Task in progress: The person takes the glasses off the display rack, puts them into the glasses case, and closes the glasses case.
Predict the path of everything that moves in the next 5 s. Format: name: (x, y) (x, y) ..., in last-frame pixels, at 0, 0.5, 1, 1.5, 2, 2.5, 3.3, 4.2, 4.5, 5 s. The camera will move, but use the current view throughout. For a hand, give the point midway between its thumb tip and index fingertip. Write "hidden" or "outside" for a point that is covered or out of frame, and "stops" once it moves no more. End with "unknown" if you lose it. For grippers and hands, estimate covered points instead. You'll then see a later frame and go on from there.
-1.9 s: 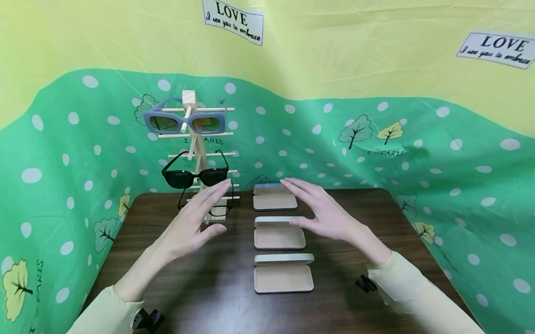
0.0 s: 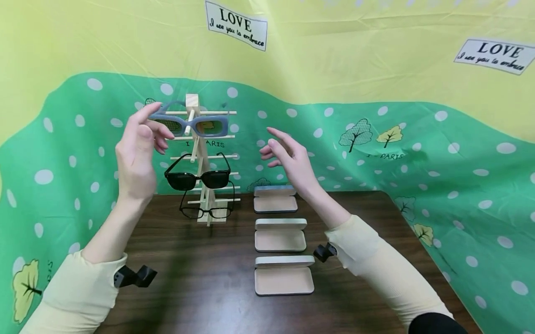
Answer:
blue-framed sunglasses: (189, 123) (189, 123) (189, 123) (189, 123) (189, 124) (189, 124) (188, 126) (205, 124) (214, 127) (234, 134)
left hand: (159, 112) (137, 100) (140, 106) (148, 109) (165, 115) (167, 116) (166, 109) (174, 104) (181, 108) (201, 112)
right hand: (276, 133) (268, 119) (255, 111) (246, 109) (239, 108) (238, 109) (235, 109) (255, 106) (260, 112) (278, 122)

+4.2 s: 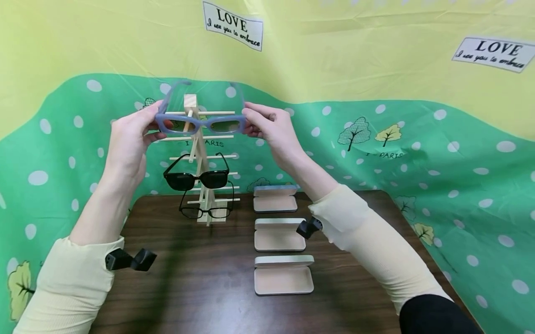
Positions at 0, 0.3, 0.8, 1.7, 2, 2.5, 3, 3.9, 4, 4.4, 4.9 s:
blue-framed sunglasses: (201, 123) (210, 127) (230, 134) (271, 165) (278, 178) (281, 189) (282, 200) (281, 208) stops
left hand: (171, 104) (178, 108) (198, 112) (245, 148) (254, 165) (261, 182) (262, 189) (261, 202) stops
right hand: (251, 106) (257, 111) (274, 121) (310, 150) (316, 163) (317, 180) (314, 192) (312, 201) stops

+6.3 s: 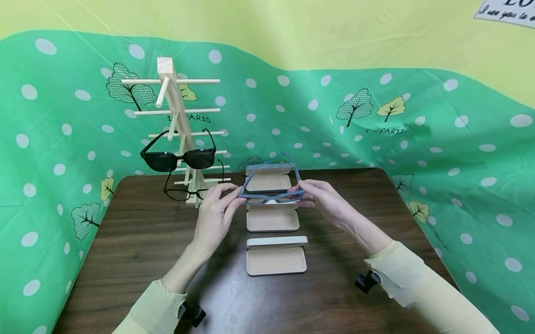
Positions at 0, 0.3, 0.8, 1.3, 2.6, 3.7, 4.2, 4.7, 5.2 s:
blue-framed sunglasses: (272, 197) (271, 197) (270, 196) (268, 194) (270, 196) (272, 197) (273, 199) (273, 203) (273, 211)
left hand: (252, 195) (251, 197) (251, 196) (248, 194) (251, 197) (252, 200) (253, 201) (253, 203) (254, 210)
right hand: (304, 187) (303, 187) (305, 184) (305, 182) (301, 191) (301, 196) (302, 197) (303, 201) (304, 211)

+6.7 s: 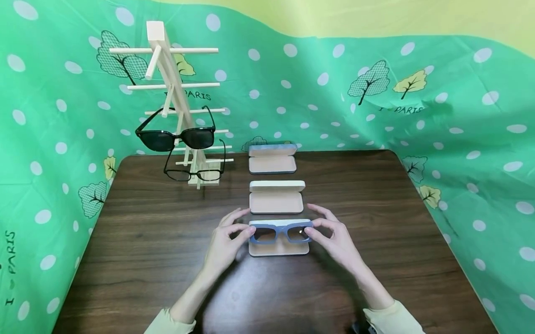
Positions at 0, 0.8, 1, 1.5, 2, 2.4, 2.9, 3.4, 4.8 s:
left hand: (263, 231) (263, 240) (263, 240) (264, 241) (264, 241) (264, 241) (264, 241) (263, 238) (251, 219)
right hand: (315, 232) (312, 240) (311, 240) (311, 240) (311, 239) (311, 240) (312, 238) (313, 235) (322, 216)

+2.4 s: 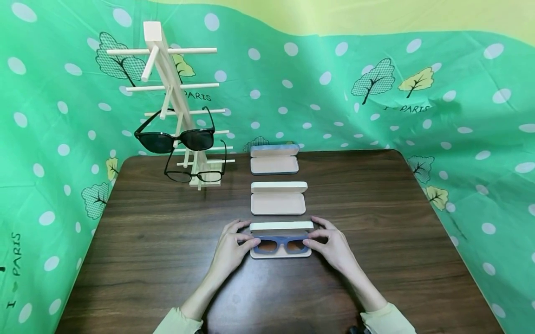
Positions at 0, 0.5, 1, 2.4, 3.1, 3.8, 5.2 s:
left hand: (265, 243) (265, 243) (265, 240) (252, 220) (260, 226) (262, 228) (265, 234)
right hand: (314, 242) (314, 240) (315, 237) (324, 217) (316, 222) (312, 226) (312, 230)

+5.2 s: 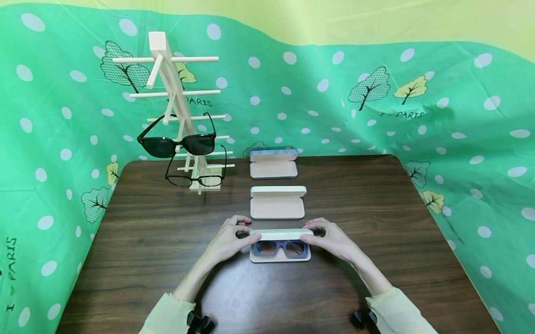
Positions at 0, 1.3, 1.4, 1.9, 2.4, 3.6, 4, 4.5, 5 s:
left hand: (264, 238) (264, 241) (265, 242) (265, 242) (265, 243) (264, 247) (263, 248) (256, 231) (246, 221)
right hand: (311, 233) (311, 239) (311, 239) (311, 242) (310, 244) (308, 248) (306, 246) (314, 215) (310, 196)

